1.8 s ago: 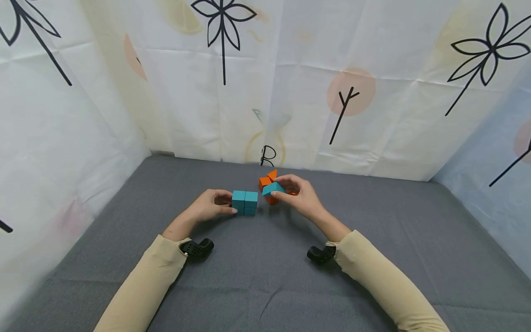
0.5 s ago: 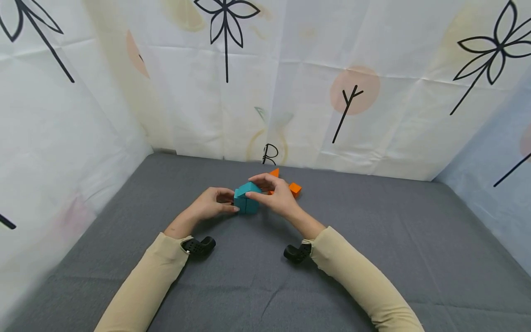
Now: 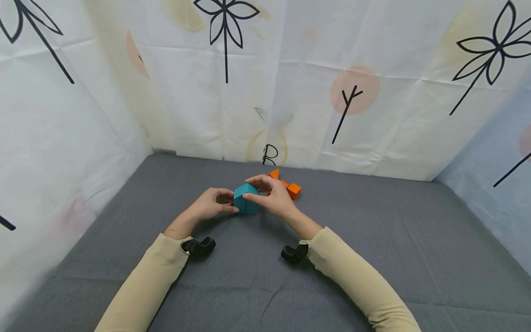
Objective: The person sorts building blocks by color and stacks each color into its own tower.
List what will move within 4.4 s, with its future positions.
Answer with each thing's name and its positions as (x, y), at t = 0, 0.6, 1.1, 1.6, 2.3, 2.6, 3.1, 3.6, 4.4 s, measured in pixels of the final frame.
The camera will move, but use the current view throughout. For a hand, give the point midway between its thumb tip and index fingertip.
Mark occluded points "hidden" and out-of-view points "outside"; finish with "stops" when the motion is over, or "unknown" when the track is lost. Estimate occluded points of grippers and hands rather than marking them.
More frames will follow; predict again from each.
left hand: (236, 204) (237, 204) (241, 204) (246, 190) (268, 175) (279, 174) (298, 179) (296, 184) (298, 189)
right hand: (244, 190) (244, 190) (247, 191) (259, 188) (285, 180) (293, 178) (304, 177) (306, 180) (300, 188)

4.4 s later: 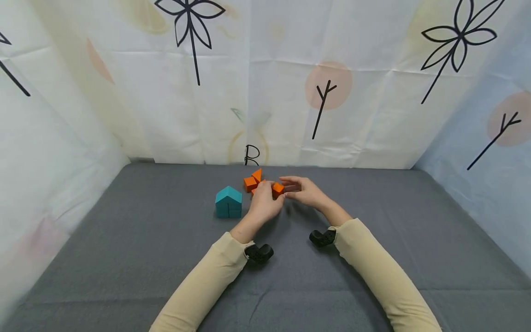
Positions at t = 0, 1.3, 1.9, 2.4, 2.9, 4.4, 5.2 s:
orange cube: (278, 190) (293, 200) (307, 203) stops
orange cube: (255, 192) (255, 192) (255, 192) (255, 192) (255, 192) (269, 194) (276, 197)
left hand: (279, 188) (290, 201) (304, 204) (305, 203) (304, 203) (269, 190) (274, 196)
right hand: (281, 187) (295, 200) (308, 203) stops

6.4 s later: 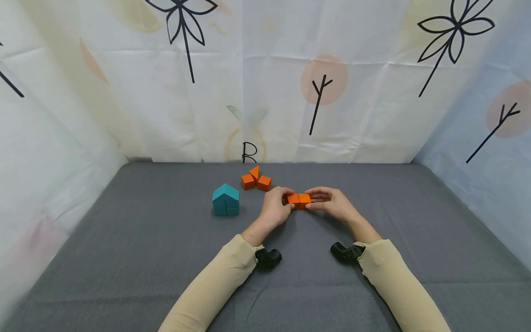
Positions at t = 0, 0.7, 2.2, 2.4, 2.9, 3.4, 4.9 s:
orange cube: (264, 184) (264, 184) (266, 182) (267, 182) (270, 182) (273, 182) (305, 190)
left hand: (294, 199) (295, 200) (266, 181) (267, 181) (270, 181) (273, 180) (306, 189)

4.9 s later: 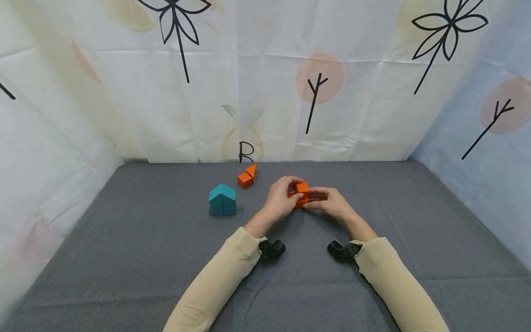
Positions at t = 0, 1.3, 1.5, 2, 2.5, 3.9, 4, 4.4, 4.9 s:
orange cube: (245, 181) (245, 181) (245, 181) (245, 181) (245, 181) (257, 183) (258, 183) (262, 185) (270, 183)
left hand: (302, 188) (301, 184) (294, 180) (275, 175) (265, 172) (255, 181) (256, 183) (264, 184) (274, 181)

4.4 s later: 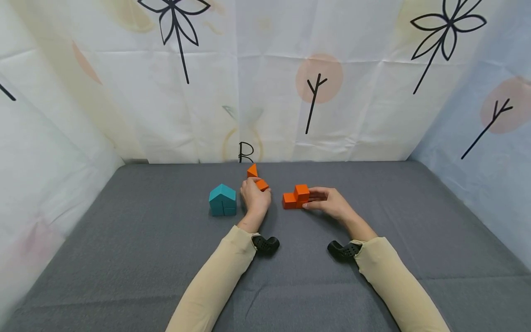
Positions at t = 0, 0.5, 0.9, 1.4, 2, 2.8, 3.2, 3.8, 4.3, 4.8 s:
orange cube: (262, 185) (270, 184) (278, 184) (287, 190) (291, 191) stops
left hand: (264, 184) (274, 182) (282, 182) (290, 189) (294, 192) (295, 187) (282, 175) (256, 167) (252, 170) (251, 171)

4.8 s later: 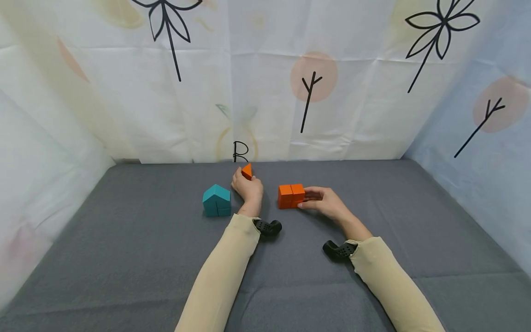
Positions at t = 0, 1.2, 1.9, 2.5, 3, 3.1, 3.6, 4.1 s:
orange triangular block: (247, 172) (260, 168) (270, 167) (282, 171) (292, 179) (293, 180) (293, 184) (292, 185)
left hand: (245, 171) (261, 170) (268, 167) (281, 170) (292, 177) (293, 179) (296, 183) (296, 186)

